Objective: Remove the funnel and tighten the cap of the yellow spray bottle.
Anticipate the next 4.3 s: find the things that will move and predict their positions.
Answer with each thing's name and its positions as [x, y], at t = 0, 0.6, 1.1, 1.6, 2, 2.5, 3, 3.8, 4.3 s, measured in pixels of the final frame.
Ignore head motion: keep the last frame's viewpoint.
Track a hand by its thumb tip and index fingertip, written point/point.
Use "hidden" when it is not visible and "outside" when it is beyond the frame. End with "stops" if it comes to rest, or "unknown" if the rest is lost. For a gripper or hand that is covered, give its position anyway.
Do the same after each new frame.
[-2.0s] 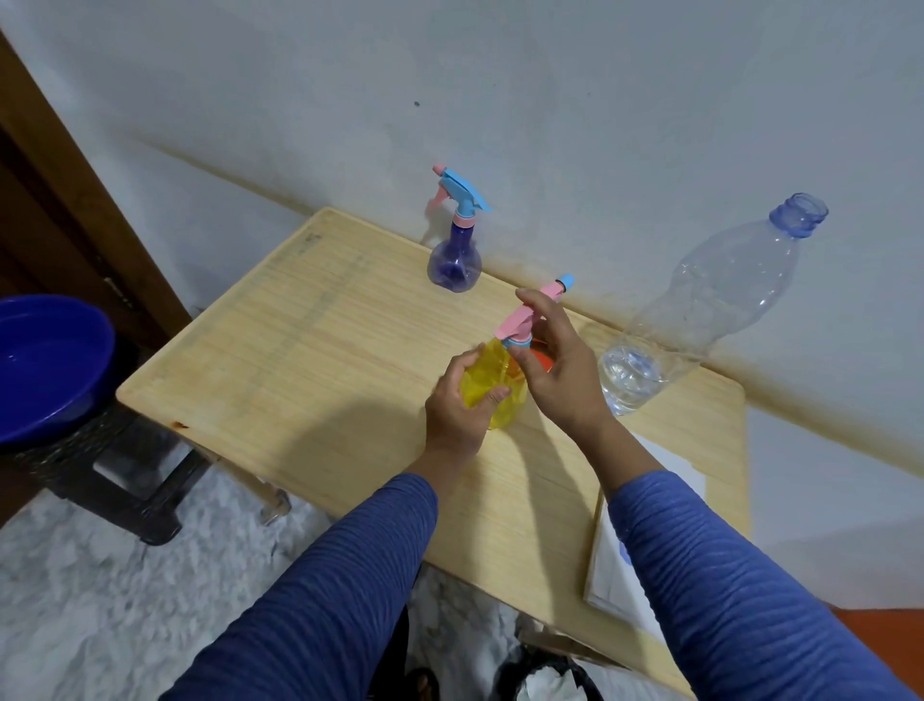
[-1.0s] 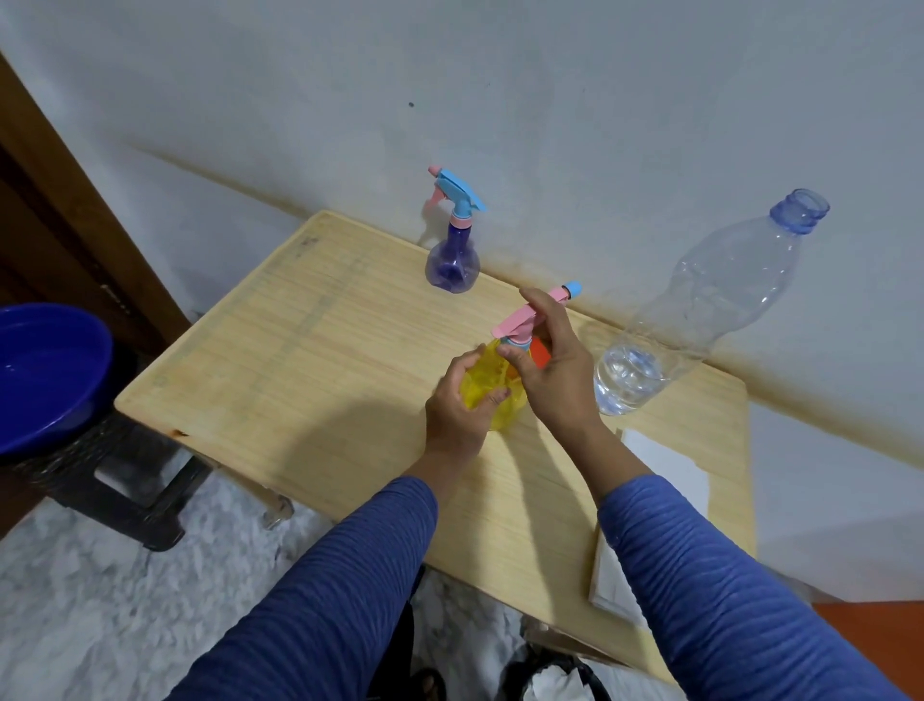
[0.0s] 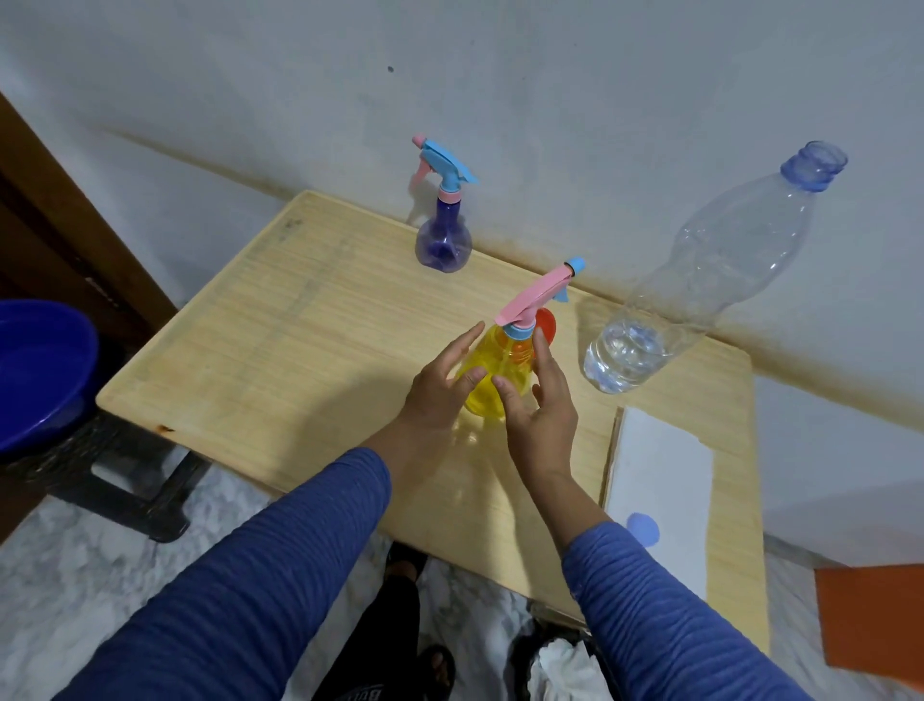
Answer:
yellow spray bottle with pink head: [507, 357] [510, 354] [498, 365] [495, 380] [500, 424] [499, 421] [472, 371] [488, 351] [526, 214]
left hand: [491, 367]/[484, 323] [505, 381]/[487, 342] [472, 394]/[459, 361] [348, 395]/[304, 369] [346, 396]/[301, 370] [346, 396]/[303, 370] [354, 398]/[323, 370] [462, 370]/[455, 335] [502, 247]/[491, 220]
right hand: [497, 372]/[536, 324] [490, 368]/[529, 317] [480, 330]/[565, 262] [477, 293]/[466, 286] [448, 331]/[442, 342] [451, 336]/[444, 340] [455, 328]/[453, 302] [475, 372]/[509, 325] [514, 233]/[539, 198]

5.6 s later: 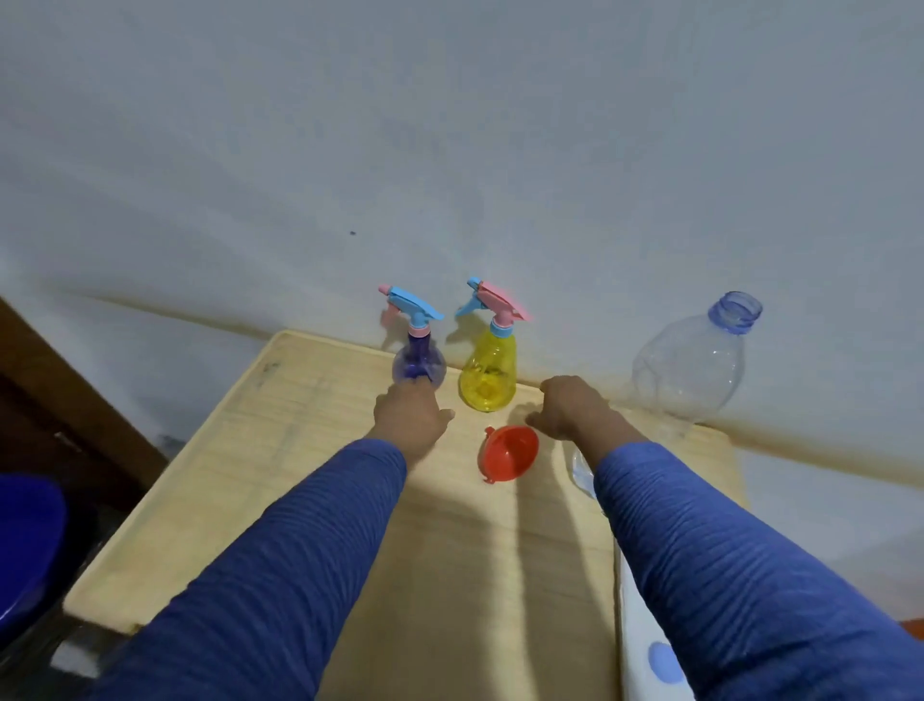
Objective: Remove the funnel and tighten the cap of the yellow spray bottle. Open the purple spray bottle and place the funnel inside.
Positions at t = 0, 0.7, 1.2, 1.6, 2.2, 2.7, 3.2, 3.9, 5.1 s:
purple spray bottle body: [419, 363] [419, 363] [419, 363] [418, 364] [419, 372] [473, 520] [486, 576] [484, 568] [485, 566]
blue spray head with pink trigger: [413, 308] [413, 308] [413, 308] [429, 319] [420, 319] [474, 456] [501, 512] [496, 516] [505, 535]
left hand: [452, 406]/[425, 385] [386, 314]/[352, 289] [389, 354]/[386, 308] [413, 379]/[412, 332] [406, 384]/[407, 348] [454, 545]/[454, 485] [480, 606]/[476, 530] [490, 605]/[476, 534] [491, 604]/[485, 531]
right hand: [528, 415]/[543, 388] [462, 342]/[481, 278] [408, 356]/[435, 305] [409, 375]/[438, 332] [412, 375]/[434, 344] [465, 526]/[484, 497] [489, 568]/[536, 535] [479, 555]/[515, 513] [489, 559]/[514, 484]

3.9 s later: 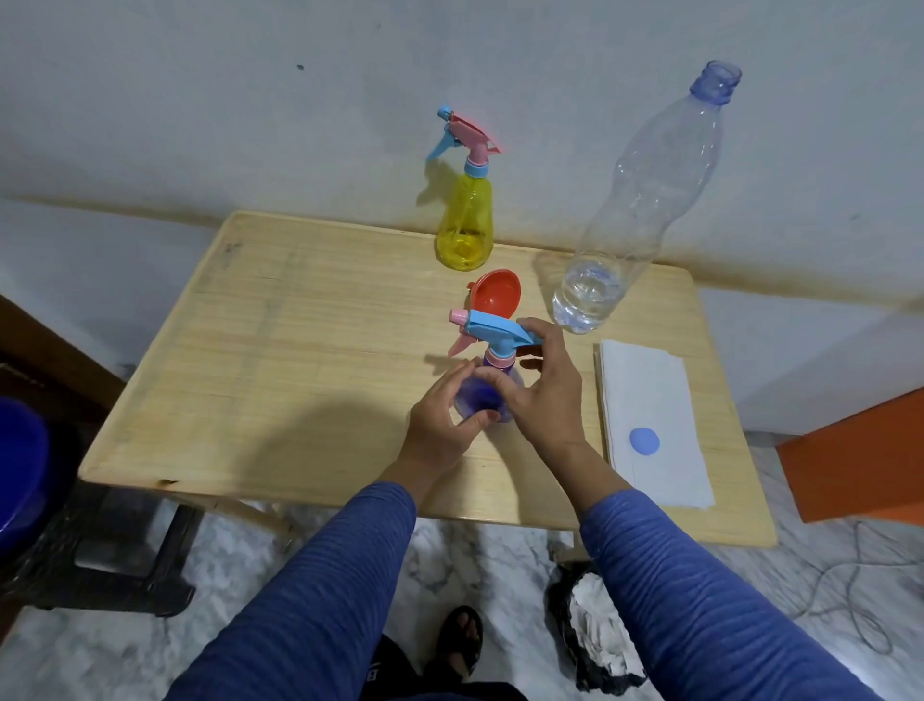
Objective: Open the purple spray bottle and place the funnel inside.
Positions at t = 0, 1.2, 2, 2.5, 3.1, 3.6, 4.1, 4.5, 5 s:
blue spray head with pink trigger: [495, 331] [506, 342] [510, 340] [495, 282] [465, 215] [537, 331] [543, 346] stops
right hand: [483, 364]/[513, 323] [494, 363]/[512, 290] [507, 370]/[510, 297] [495, 318]/[511, 254] [480, 253]/[484, 189] [537, 353]/[558, 324] [557, 370]/[588, 345] [567, 381]/[587, 360] [545, 319]/[561, 286]

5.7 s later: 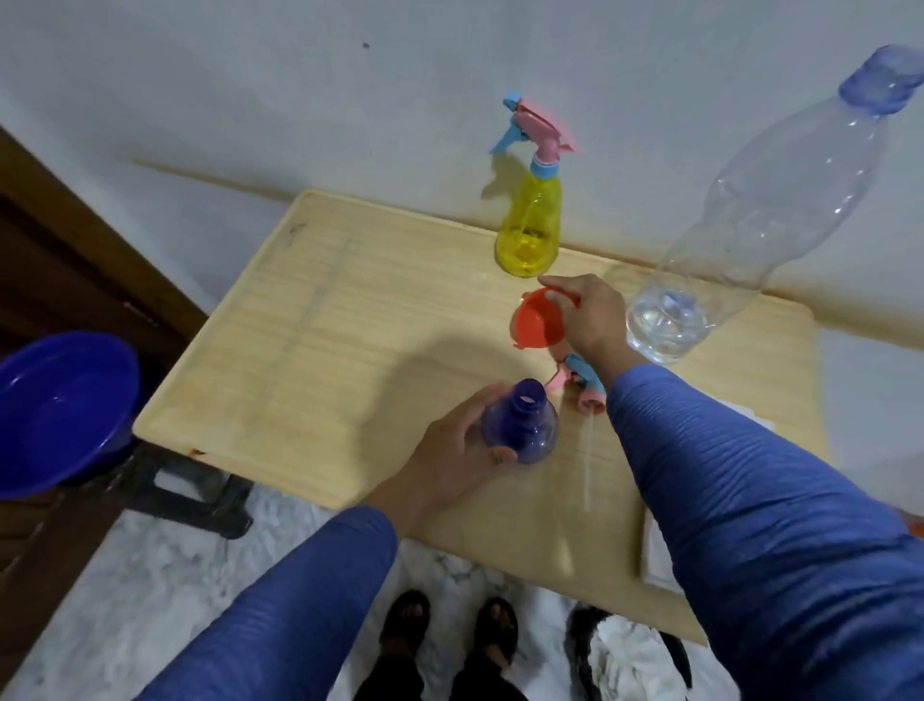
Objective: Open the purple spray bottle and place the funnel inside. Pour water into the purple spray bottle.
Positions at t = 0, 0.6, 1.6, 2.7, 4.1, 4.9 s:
red funnel: [539, 319] [576, 303] [547, 371] [526, 378] stops
large clear plastic water bottle: [754, 217] [754, 217] [754, 217] [754, 217] [685, 359] [789, 332]
left hand: [519, 456]/[507, 390] [522, 462]/[517, 396] [516, 457]/[511, 396] [523, 460]/[486, 386] [534, 456]/[480, 402] [534, 455]/[481, 399]
right hand: [553, 289]/[545, 278] [615, 275]/[607, 262] [589, 344]/[577, 331] [685, 328]/[797, 281] [726, 392]/[704, 293] [782, 343]/[700, 293]

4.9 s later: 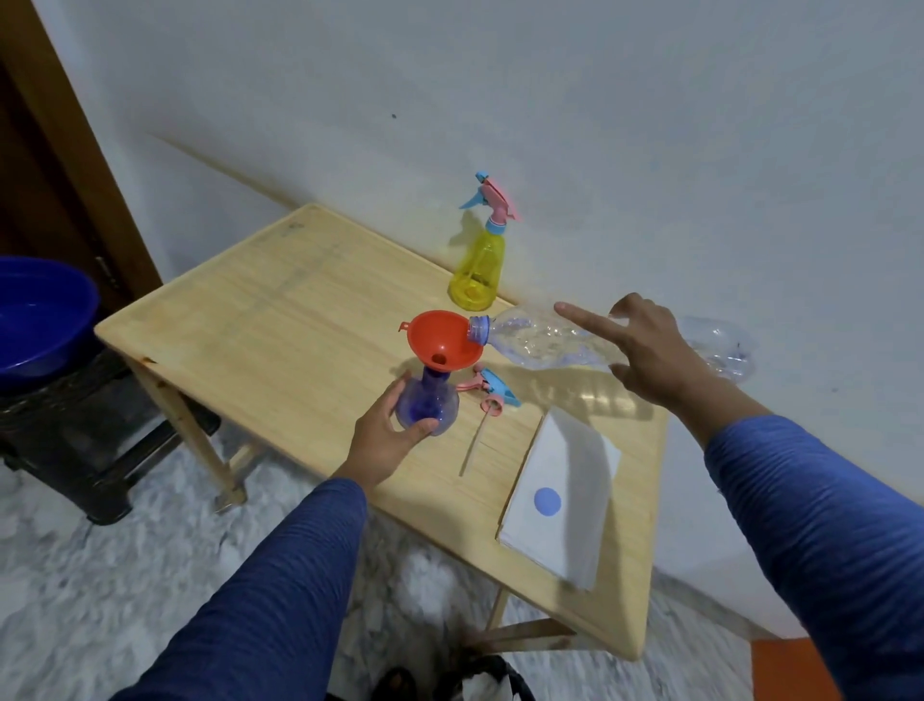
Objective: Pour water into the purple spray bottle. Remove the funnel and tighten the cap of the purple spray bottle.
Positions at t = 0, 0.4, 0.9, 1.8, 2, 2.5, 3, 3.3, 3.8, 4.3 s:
red funnel: [443, 341] [443, 341] [443, 341] [443, 341] [443, 341] [443, 341] [450, 338] [451, 333] [454, 319] [470, 316]
large clear plastic water bottle: [614, 341] [614, 337] [614, 329] [591, 292] [597, 290] stops
left hand: [438, 421]/[408, 374] [437, 422]/[409, 375] [438, 422]/[410, 375] [440, 423]/[425, 376] [445, 419]/[428, 374] [442, 419]/[423, 386] [433, 424]/[416, 380] stops
right hand: [616, 359]/[562, 299] [617, 352]/[561, 298] [619, 340]/[561, 290] [567, 327]/[647, 261] [566, 323]/[658, 273] [557, 343]/[626, 327] [438, 374]/[457, 345] [442, 362]/[467, 338] [455, 340]/[469, 329] [476, 312]/[484, 316]

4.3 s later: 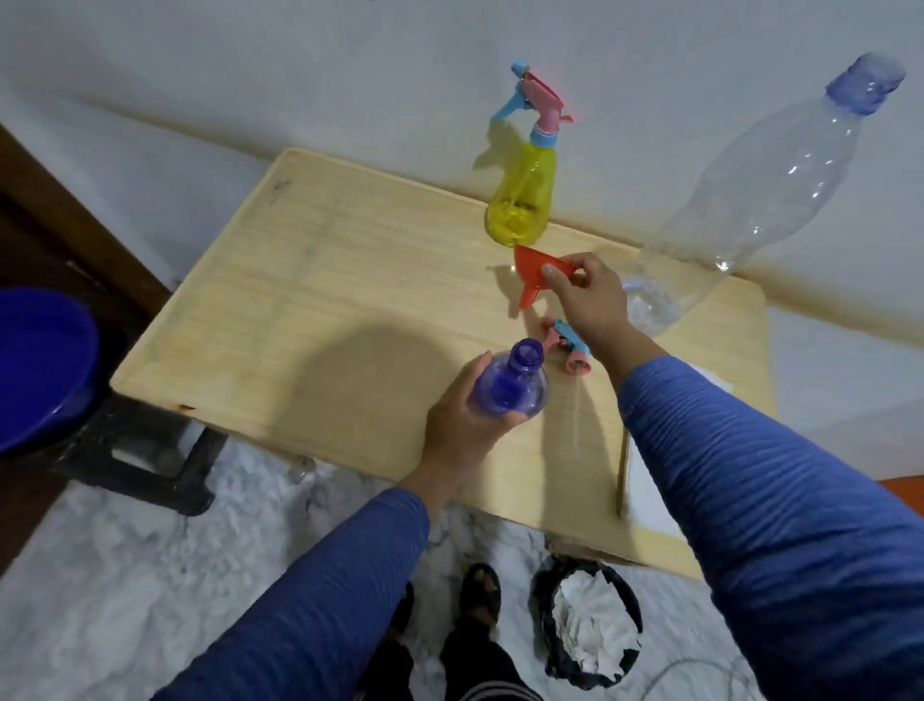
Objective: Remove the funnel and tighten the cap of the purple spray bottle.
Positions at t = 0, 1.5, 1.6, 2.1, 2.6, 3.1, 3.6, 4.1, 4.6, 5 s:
blue spray head with pink trigger: [569, 340] [631, 230] [666, 185] [580, 265] [530, 319] [537, 317] [545, 319] [547, 322] [544, 320] [553, 322]
red funnel: [537, 270] [504, 292] stops
right hand: [545, 266]/[553, 265] [621, 279]/[701, 239] [637, 243]/[729, 201] [565, 303]/[645, 246] [525, 347]/[541, 288] [519, 355]/[553, 292] [526, 364]/[539, 298] [519, 355]/[532, 305] [498, 352]/[531, 300] [504, 354]/[546, 301]

